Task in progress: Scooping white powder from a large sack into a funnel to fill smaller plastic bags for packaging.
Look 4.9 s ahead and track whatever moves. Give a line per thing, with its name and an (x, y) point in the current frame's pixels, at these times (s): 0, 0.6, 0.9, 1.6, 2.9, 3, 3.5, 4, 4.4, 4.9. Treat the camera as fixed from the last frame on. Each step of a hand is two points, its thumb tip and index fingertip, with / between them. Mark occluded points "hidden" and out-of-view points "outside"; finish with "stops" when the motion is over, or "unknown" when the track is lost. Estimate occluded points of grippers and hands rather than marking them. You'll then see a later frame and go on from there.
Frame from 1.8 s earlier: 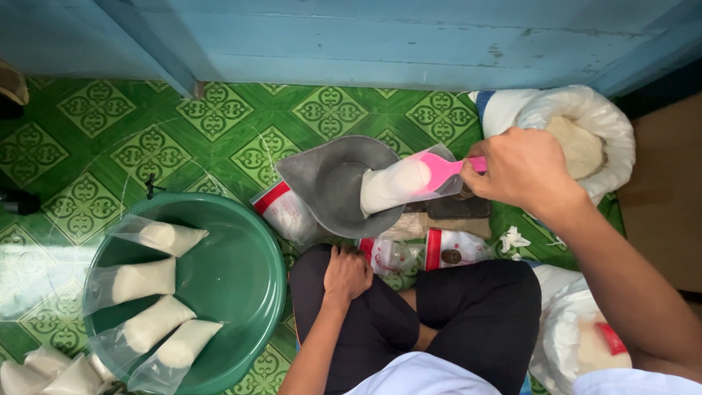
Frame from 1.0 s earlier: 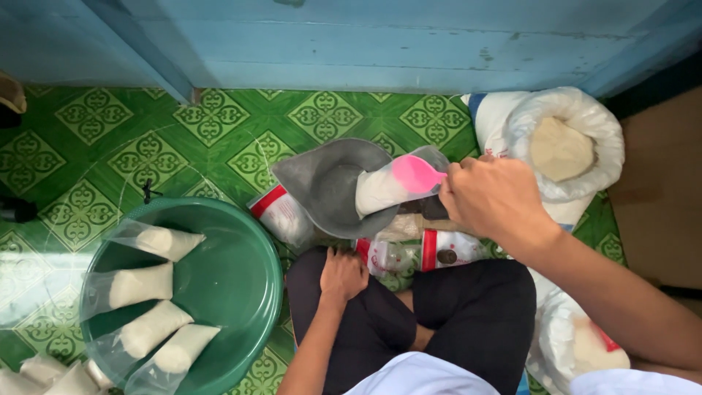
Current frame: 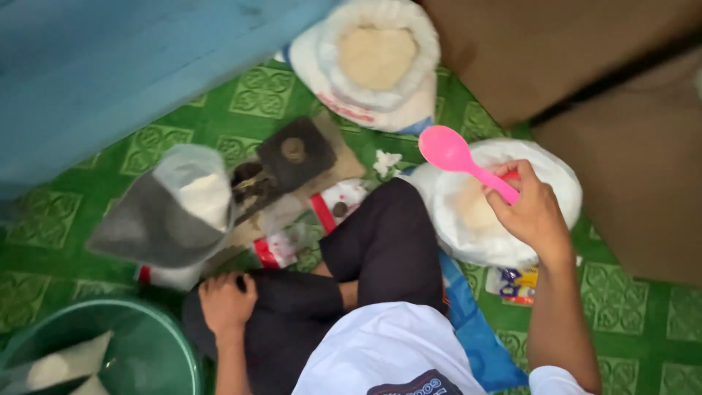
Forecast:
pink plastic spoon: (466, 163) (513, 226) (483, 207) (489, 204) (506, 219) (501, 220) (501, 221) (513, 214) (498, 159) (349, 115)
right hand: (489, 191)/(500, 176) (516, 235)/(525, 233) (485, 213)/(487, 219) (493, 211)/(496, 217) (516, 243)/(513, 240) (514, 242)/(506, 244) (515, 241)/(505, 243) (529, 234)/(526, 233) (527, 173)/(529, 166) (384, 108)/(384, 94)

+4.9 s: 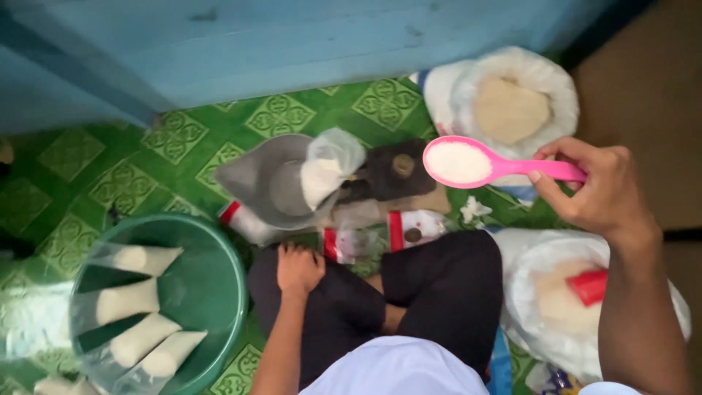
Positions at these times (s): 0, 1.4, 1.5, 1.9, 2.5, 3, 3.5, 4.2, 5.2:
pink plastic spoon: (496, 166) (353, 139) (351, 141) (343, 144) (340, 145) (338, 145) (341, 145) (329, 150) (342, 141)
right hand: (536, 174)/(541, 161) (375, 136)/(381, 119) (371, 138)/(380, 119) (362, 140)/(372, 124) (358, 141)/(371, 127) (356, 141)/(369, 126) (357, 141)/(373, 122) (337, 145)/(354, 130) (358, 140)/(379, 128)

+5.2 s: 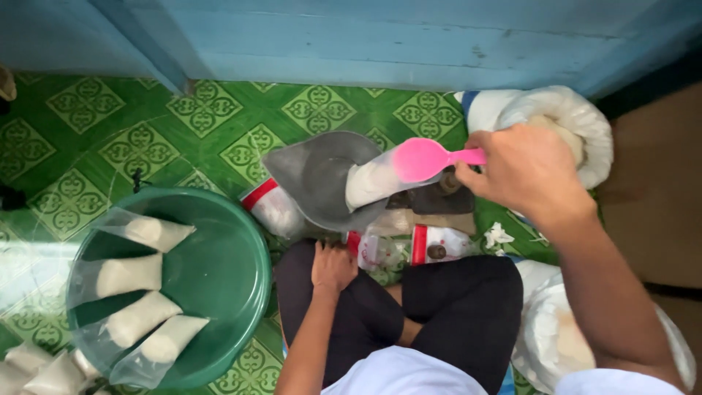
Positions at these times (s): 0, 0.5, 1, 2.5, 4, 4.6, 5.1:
pink plastic spoon: (440, 159) (582, 228) (651, 354) (579, 340) (596, 362) (608, 368) (620, 364)
left hand: (354, 257)/(345, 261) (349, 258)/(339, 257) (346, 261)/(340, 260) (339, 259)/(331, 257) (337, 259)/(329, 260) (340, 259)/(333, 258) (345, 261)/(338, 260)
right hand: (462, 162)/(480, 152) (614, 251)/(620, 245) (661, 388)/(667, 389) (582, 349)/(580, 354) (604, 391)/(590, 387) (607, 394)/(603, 389) (625, 394)/(623, 390)

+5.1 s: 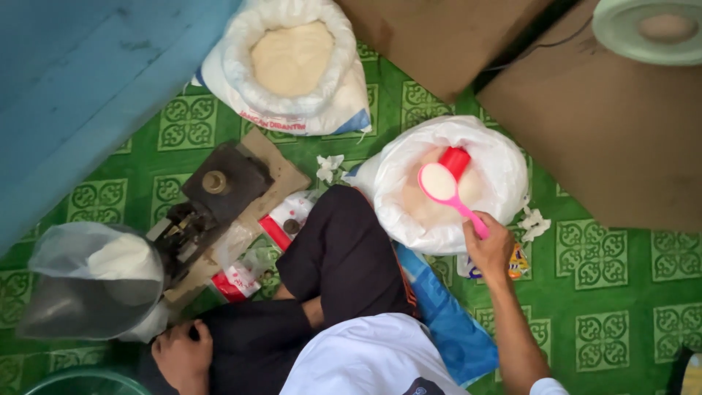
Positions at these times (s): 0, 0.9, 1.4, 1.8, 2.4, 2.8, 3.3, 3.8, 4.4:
pink plastic spoon: (453, 199) (200, 177) (124, 197) (93, 218) (74, 247) stops
left hand: (193, 324)/(190, 327) (203, 318)/(202, 322) (202, 312)/(207, 323) (205, 310)/(207, 319) stops
right hand: (468, 221)/(470, 216) (229, 166)/(222, 152) (138, 184)/(130, 161) (100, 208)/(95, 184) (76, 237)/(85, 213) (79, 235)/(90, 213) (81, 235)/(91, 209) (80, 238)/(88, 208) (79, 239)/(86, 207)

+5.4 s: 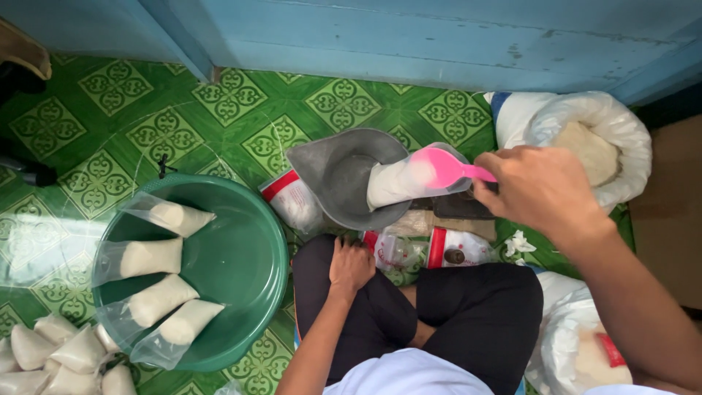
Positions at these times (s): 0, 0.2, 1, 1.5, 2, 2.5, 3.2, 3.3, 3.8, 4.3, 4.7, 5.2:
pink plastic spoon: (454, 169) (454, 169) (565, 199) (687, 340) (624, 378) (600, 321) (633, 382) outside (587, 343) (635, 382) (625, 390) (603, 385)
left hand: (370, 253)/(362, 262) (369, 254)/(361, 261) (367, 256)/(358, 255) (366, 260)/(361, 259) (363, 262)/(359, 260) (365, 264)/(359, 263) (363, 262)/(356, 262) (362, 260)/(353, 261) (359, 259)/(351, 260) (359, 260)/(353, 257) (354, 257)/(344, 257) (353, 258)/(345, 258)
right hand: (476, 178)/(491, 174) (473, 179)/(497, 184) (604, 225)/(608, 207) (698, 373)/outside outside (599, 345)/(600, 334) outside outside (585, 342)/(582, 352) outside outside outside

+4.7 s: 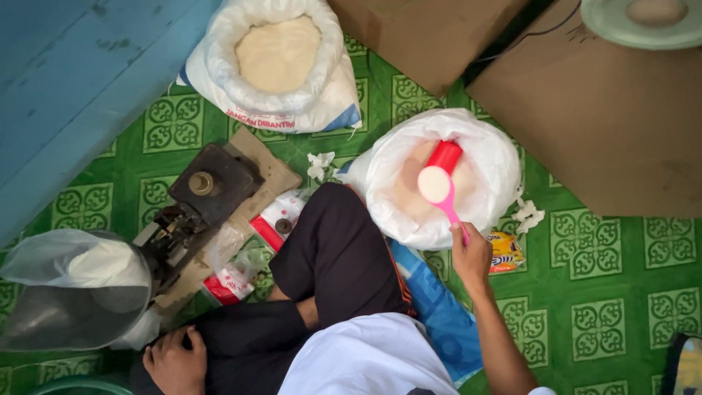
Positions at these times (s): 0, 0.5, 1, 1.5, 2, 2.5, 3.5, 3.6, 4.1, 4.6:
pink plastic spoon: (445, 202) (433, 214) (442, 207) (446, 205) (421, 163) (239, 153) (46, 231) (47, 235) (57, 246) (58, 253)
left hand: (187, 330)/(185, 335) (187, 331)/(187, 335) (188, 330)/(185, 333) (187, 330)/(185, 334) (188, 332)/(187, 334) (188, 328)/(187, 332) (199, 313)/(202, 320) (198, 313)/(202, 322) (196, 315)/(200, 318) (197, 314)/(201, 316)
right hand: (456, 226)/(452, 228) (453, 230)/(452, 246) (456, 226)/(450, 237) (460, 225)/(455, 232) (452, 174)/(457, 181) (270, 140)/(278, 138) (48, 212)/(67, 196) (52, 217)/(68, 201) (55, 238)/(78, 216) (55, 245)/(78, 222)

